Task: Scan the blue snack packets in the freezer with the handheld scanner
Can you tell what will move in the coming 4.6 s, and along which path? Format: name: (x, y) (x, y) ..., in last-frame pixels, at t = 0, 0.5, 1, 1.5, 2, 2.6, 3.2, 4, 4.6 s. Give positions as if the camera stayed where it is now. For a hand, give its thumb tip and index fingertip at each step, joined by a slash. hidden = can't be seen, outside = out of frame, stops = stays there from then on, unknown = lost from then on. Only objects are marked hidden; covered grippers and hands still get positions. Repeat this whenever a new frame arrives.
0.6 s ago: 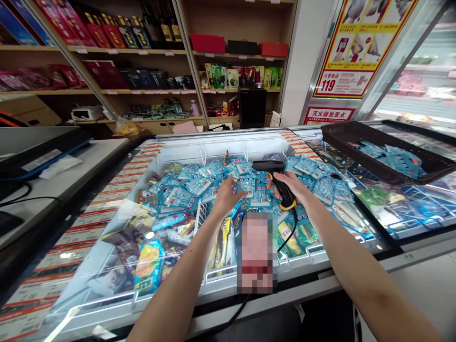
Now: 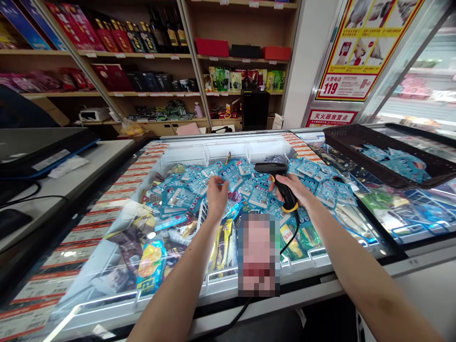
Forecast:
blue snack packet: (229, 177) (223, 175) (225, 175) (225, 174) (219, 172) hidden hidden hidden hidden
blue snack packet: hidden hidden hidden hidden hidden hidden (247, 190) (224, 172) (221, 171)
left hand: (230, 182)/(224, 180) (219, 179)/(214, 179) (221, 179)/(214, 178) (221, 179)/(214, 178) (217, 177)/(209, 175) (197, 177)/(175, 169) (255, 191)/(246, 195) (225, 179)/(218, 181) (224, 178)/(217, 180)
right hand: (277, 177)/(272, 181) (273, 182)/(268, 185) (271, 186)/(268, 188) (271, 186)/(268, 188) (274, 182)/(270, 185) (276, 179)/(271, 182) (276, 179)/(271, 183) (275, 181)/(271, 184) (274, 183)/(271, 186)

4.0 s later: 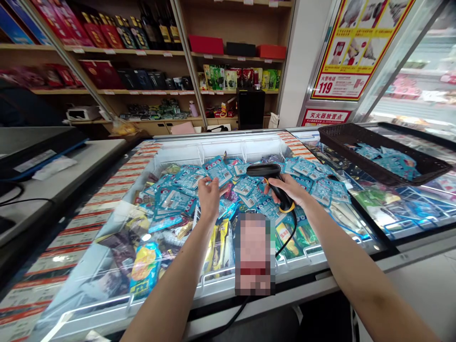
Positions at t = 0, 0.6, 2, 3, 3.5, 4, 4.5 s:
blue snack packet: hidden hidden (244, 188) (223, 174) (218, 175) (206, 175) (193, 175)
left hand: (220, 179)/(213, 181) (218, 179)/(212, 180) (243, 190)/(238, 183) (226, 182)/(217, 176) (221, 180)/(213, 175) unknown

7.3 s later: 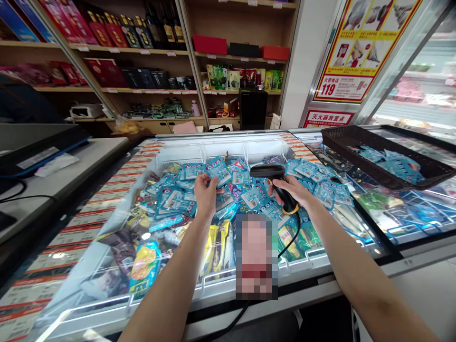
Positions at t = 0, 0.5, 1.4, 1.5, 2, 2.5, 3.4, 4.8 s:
blue snack packet: (241, 177) (241, 177) (241, 177) (241, 177) (241, 177) (239, 177) (227, 171) (201, 166)
left hand: (218, 177)/(211, 176) (217, 177)/(211, 176) (209, 182)/(205, 166) (216, 182)/(217, 168) (240, 185)/(238, 188) (242, 189)/(231, 171) (223, 175)/(219, 181) (204, 171)/(204, 173)

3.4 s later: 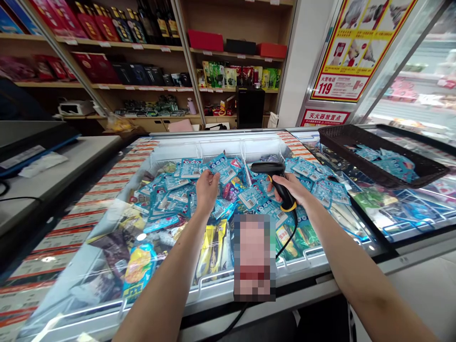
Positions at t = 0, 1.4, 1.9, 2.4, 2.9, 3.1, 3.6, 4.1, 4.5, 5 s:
blue snack packet: (224, 170) (197, 166) hidden hidden hidden hidden hidden hidden hidden hidden
blue snack packet: (251, 197) (251, 197) (251, 197) (249, 197) (234, 177) (234, 174) (230, 173) (231, 173) (232, 173) (215, 165)
left hand: (219, 174)/(216, 181) (200, 170)/(200, 173) (201, 171)/(190, 158) (252, 198)/(246, 190) (233, 180)/(229, 180) (232, 180)/(226, 177) (228, 177)/(222, 175) (229, 178)/(221, 175) (230, 176)/(222, 176) (216, 171)/(207, 165)

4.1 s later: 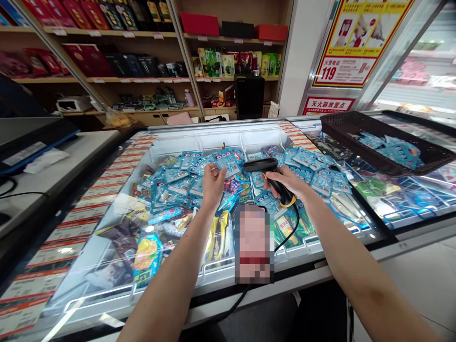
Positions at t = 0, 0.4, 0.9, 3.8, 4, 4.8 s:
black and yellow barcode scanner: (271, 176) (272, 174) (279, 169) (269, 174) (269, 175) (280, 167)
blue snack packet: (228, 163) (229, 164) (211, 156) hidden hidden hidden
blue snack packet: hidden hidden hidden (223, 163) (223, 163) (212, 168)
left hand: (227, 169)/(219, 167) (228, 167)/(220, 167) (213, 162)/(204, 156) (222, 169)/(210, 158) (222, 169)/(210, 157) (212, 172)/(209, 159)
right hand: (267, 175)/(266, 179) (268, 173)/(266, 179) (276, 165)/(274, 172) (267, 174)/(264, 180) (267, 175)/(263, 181) (279, 162)/(274, 168)

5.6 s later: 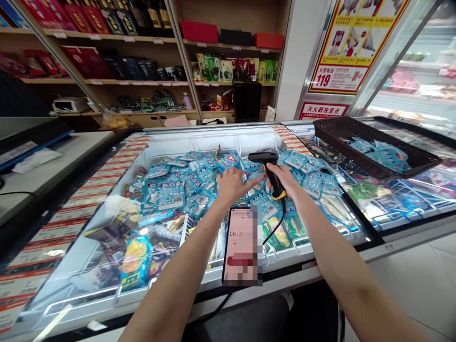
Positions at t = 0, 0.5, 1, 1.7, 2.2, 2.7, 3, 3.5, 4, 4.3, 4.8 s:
black and yellow barcode scanner: (270, 169) (270, 169) (269, 169) (261, 174) (261, 175) (260, 176) (260, 175) (266, 172) (266, 171) (266, 171) (264, 174)
blue snack packet: (249, 175) (235, 166) (214, 162) (215, 164) (219, 166) (218, 165) (216, 164) (213, 164) hidden hidden hidden
blue snack packet: hidden hidden hidden hidden hidden hidden hidden hidden (257, 199) (251, 188) (220, 168)
left hand: (257, 181)/(245, 175) (244, 184)/(235, 174) (216, 169)/(209, 170) (219, 170)/(212, 169) (222, 170)/(215, 170) (222, 170)/(215, 170) (220, 170)/(213, 168) (216, 172)/(208, 157) (261, 204)/(252, 193) (251, 187)/(244, 180) (216, 169)/(210, 160)
right hand: (268, 164)/(266, 171) (267, 165)/(265, 172) (266, 166)/(264, 172) (259, 174)/(257, 181) (258, 175)/(257, 184) (258, 176)/(255, 181) (259, 175)/(256, 181) (263, 169)/(262, 179) (264, 168)/(262, 177) (264, 169)/(262, 177) (263, 173)/(261, 183)

